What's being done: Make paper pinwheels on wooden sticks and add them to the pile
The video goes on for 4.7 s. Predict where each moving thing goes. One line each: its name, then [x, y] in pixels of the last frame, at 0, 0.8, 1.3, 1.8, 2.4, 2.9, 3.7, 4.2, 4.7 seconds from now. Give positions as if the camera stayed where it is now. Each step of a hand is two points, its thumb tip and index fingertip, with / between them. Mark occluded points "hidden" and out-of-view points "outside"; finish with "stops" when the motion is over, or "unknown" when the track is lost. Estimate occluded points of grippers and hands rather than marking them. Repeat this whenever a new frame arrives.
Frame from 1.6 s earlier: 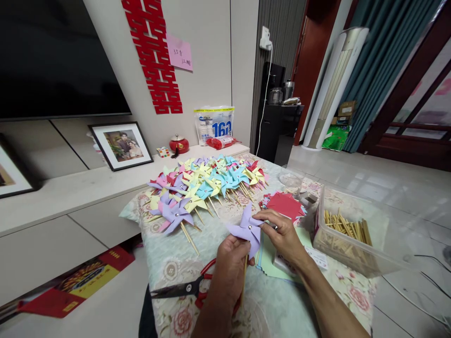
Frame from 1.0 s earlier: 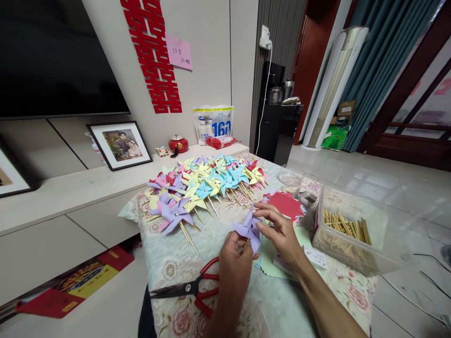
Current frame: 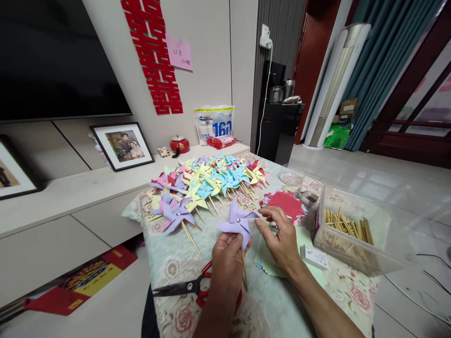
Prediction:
purple paper pinwheel on a wooden stick: [237, 223] [233, 223] [238, 225] [236, 223] [220, 217] [229, 177] [218, 176] [196, 197] [196, 196]
left hand: [246, 232]/[240, 226] [245, 232]/[239, 224] [252, 238]/[243, 224] [248, 235]/[240, 227] [233, 228]/[225, 224] [246, 240]/[243, 229] [253, 259]/[266, 252] [304, 282]/[308, 283] [292, 269]/[294, 259]
right hand: [259, 219]/[258, 217] [246, 230]/[244, 225] [245, 232]/[241, 222] [248, 229]/[245, 219] [243, 249]/[246, 255] [244, 207]/[248, 212] [229, 201]/[232, 200] [212, 229]/[215, 223] [211, 223]/[214, 221]

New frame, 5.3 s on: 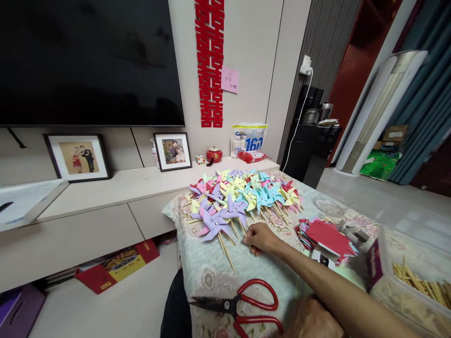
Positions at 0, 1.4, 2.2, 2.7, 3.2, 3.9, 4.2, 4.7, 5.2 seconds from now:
red paper square: [328, 237] [328, 237] [328, 237] [328, 237] [328, 237] [321, 228] stops
right hand: [241, 242]/[248, 241] [255, 246]/[256, 245] [251, 252]/[254, 252] [247, 250]/[252, 250] [297, 245]/[294, 247] [320, 238]/[319, 235] [319, 242]/[319, 234] [320, 241]/[319, 237] [331, 237]/[322, 237]

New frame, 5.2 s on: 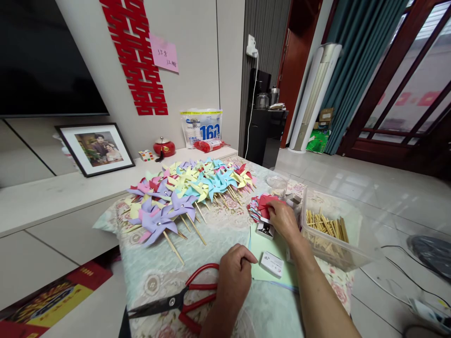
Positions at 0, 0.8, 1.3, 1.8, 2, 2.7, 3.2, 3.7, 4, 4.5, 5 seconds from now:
red paper square: [266, 204] [237, 225] [233, 234] [232, 231] [228, 232] [228, 239] [230, 239] [229, 249] [231, 320] outside outside
left hand: [243, 263]/[255, 265] [235, 236]/[231, 223] [232, 236]/[232, 228] [232, 236]/[230, 229] [230, 236]/[227, 229] [231, 238]/[229, 236] [226, 236]/[216, 228] [214, 268]/[209, 253] outside outside outside
right hand: [271, 208]/[265, 210] [246, 213]/[248, 212] [235, 227]/[236, 220] [241, 220]/[245, 205] [239, 224]/[236, 219] [232, 233]/[230, 235] [234, 234]/[233, 238] [237, 244]/[235, 249] [249, 326]/[241, 328] outside outside

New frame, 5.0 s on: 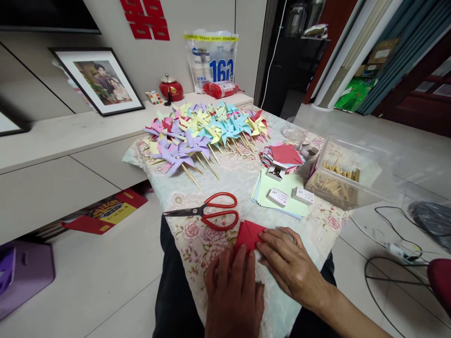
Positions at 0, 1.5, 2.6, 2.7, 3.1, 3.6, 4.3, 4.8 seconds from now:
red paper square: [249, 237] [251, 245] [248, 244] [249, 244] [248, 248] [247, 249] [246, 243] [247, 239]
left hand: [261, 278]/[255, 255] [234, 260]/[243, 247] [246, 277]/[252, 262] [249, 282]/[251, 262] [245, 292]/[247, 271] [233, 291]/[238, 278] [242, 264]/[247, 255] [242, 252]/[246, 245]
right hand: [266, 256]/[257, 245] [268, 245]/[257, 240] [264, 265]/[252, 258] [266, 270]/[252, 259] [273, 274]/[255, 259] [280, 260]/[265, 249] [262, 254]/[253, 248] [262, 247]/[253, 243]

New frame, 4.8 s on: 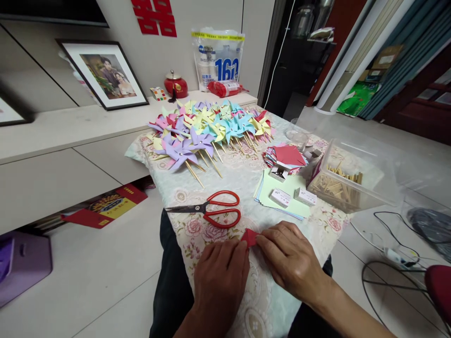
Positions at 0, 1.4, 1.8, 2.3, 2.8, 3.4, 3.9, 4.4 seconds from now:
red paper square: [249, 238] [253, 255] [256, 252] [250, 239] [247, 245] [244, 252] [229, 243] [207, 237]
left hand: [245, 250]/[248, 243] [243, 242]/[256, 247] [248, 251]/[256, 250] [239, 249]/[246, 247] [246, 284]/[248, 261] [238, 266]/[242, 250] [226, 260]/[218, 234] [209, 235]/[207, 231]
right hand: [265, 245]/[255, 242] [256, 242]/[253, 242] [256, 241]/[254, 245] [259, 252]/[251, 251] [259, 287]/[250, 260] [258, 257]/[245, 248] [246, 244]/[231, 235] [229, 215]/[219, 210]

